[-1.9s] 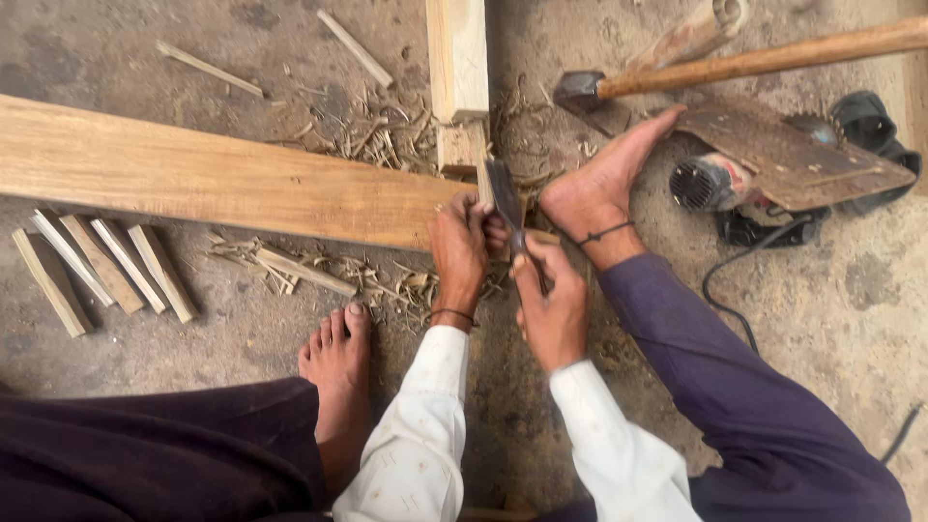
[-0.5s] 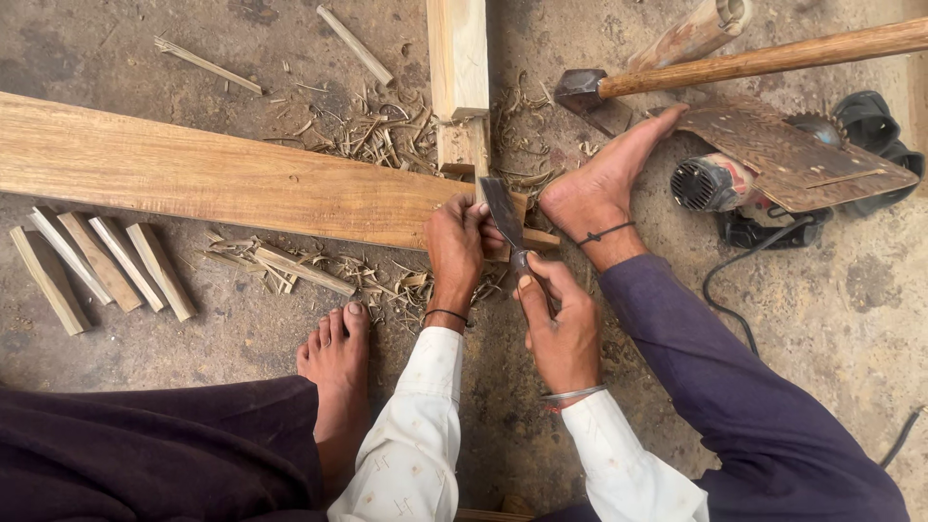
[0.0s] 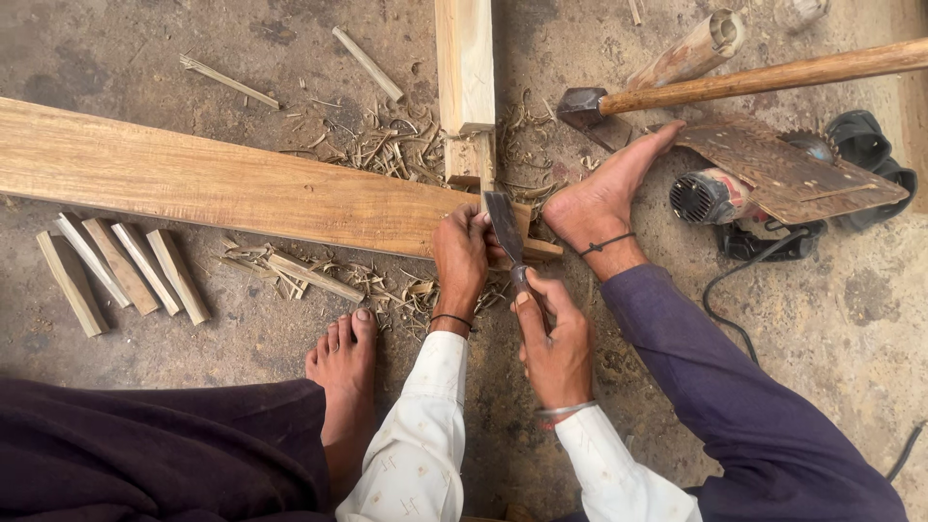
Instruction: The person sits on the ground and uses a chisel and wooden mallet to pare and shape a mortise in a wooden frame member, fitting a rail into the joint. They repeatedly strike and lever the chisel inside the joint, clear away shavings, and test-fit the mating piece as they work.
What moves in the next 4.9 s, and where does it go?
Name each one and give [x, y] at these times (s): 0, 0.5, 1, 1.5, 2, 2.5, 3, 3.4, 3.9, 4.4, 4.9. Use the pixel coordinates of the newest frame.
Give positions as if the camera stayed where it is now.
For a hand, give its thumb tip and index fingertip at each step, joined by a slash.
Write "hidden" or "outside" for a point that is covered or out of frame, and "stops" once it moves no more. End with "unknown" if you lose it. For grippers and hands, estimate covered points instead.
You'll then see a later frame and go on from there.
wood-handled chisel: [518, 270] [517, 243] [516, 210] [527, 274] [519, 258] [515, 203] [546, 263] [534, 273] [540, 264] [548, 207] [518, 196]
slim wooden peg: [486, 186] [488, 188] [487, 186] [490, 187] [490, 184] [486, 187] [448, 175] [427, 182] [426, 227] [453, 204] [452, 198]
left hand: [486, 211]/[496, 218] [490, 213]/[499, 222] [488, 211]/[499, 220] [489, 214]/[502, 218] [488, 215]/[502, 221] [487, 211]/[502, 216] [416, 180]/[419, 174] [373, 156]/[391, 158] [365, 172]/[390, 168] [452, 136]/[449, 139] [455, 146]/[450, 150]
right hand: [522, 291]/[524, 271] [521, 263]/[522, 244] [514, 223]/[520, 205] [535, 307]/[536, 279] [520, 278]/[524, 252] [515, 224]/[520, 202] [564, 304]/[560, 268] [556, 313]/[549, 286] [552, 312]/[561, 273] [587, 187]/[565, 155] [568, 141]/[540, 183]

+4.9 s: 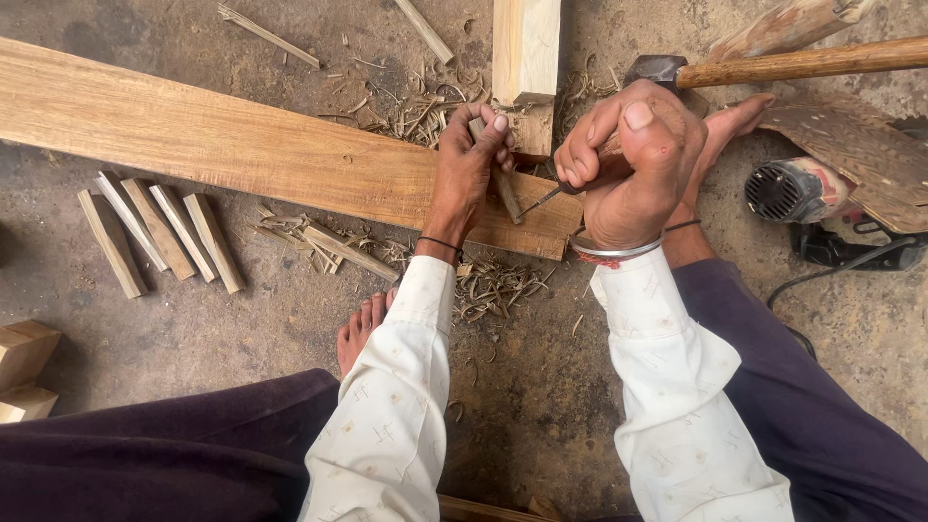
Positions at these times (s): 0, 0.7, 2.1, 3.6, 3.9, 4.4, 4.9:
wood-handled chisel: [580, 180] [576, 193] [577, 203] [584, 200] [585, 203] [591, 206] [585, 213]
left hand: [505, 115]/[499, 120] [502, 117]/[498, 122] [468, 102]/[489, 121] [470, 94]/[479, 140] [472, 96]/[480, 140] [471, 96]/[479, 140] [460, 93]/[478, 137]
right hand: [649, 120]/[607, 167] [652, 146]/[627, 107] [642, 191]/[746, 108] [671, 176]/[711, 74] [672, 183]/[609, 171] [683, 189]/[615, 195] [668, 203]/[608, 207]

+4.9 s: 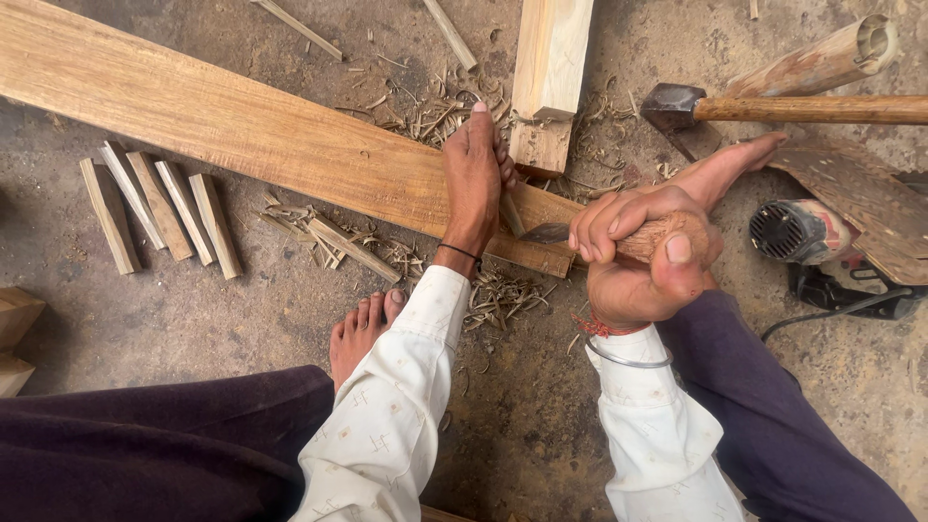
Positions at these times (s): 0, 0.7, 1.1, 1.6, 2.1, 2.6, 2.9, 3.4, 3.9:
wood-handled chisel: [597, 233] [629, 221] [600, 220] [595, 226] [580, 223] [610, 226] [602, 223] [597, 225] [594, 229]
slim wooden peg: [505, 199] [507, 193] [513, 199] [513, 198] [513, 180] [513, 193] stops
left hand: [479, 100]/[491, 145] [479, 96]/[487, 144] [488, 96]/[499, 147] [492, 90]/[502, 140] [490, 75]/[498, 119] [474, 100]/[504, 142] [483, 99]/[504, 138] [506, 91]/[517, 130] [493, 92]/[506, 136]
right hand: [683, 233]/[620, 230] [726, 221]/[655, 229] [678, 215]/[655, 132] [673, 223]/[665, 132] [634, 226]/[595, 224] [704, 217]/[640, 218] [688, 215]/[630, 188] [686, 216]/[629, 202] [664, 232]/[616, 221]

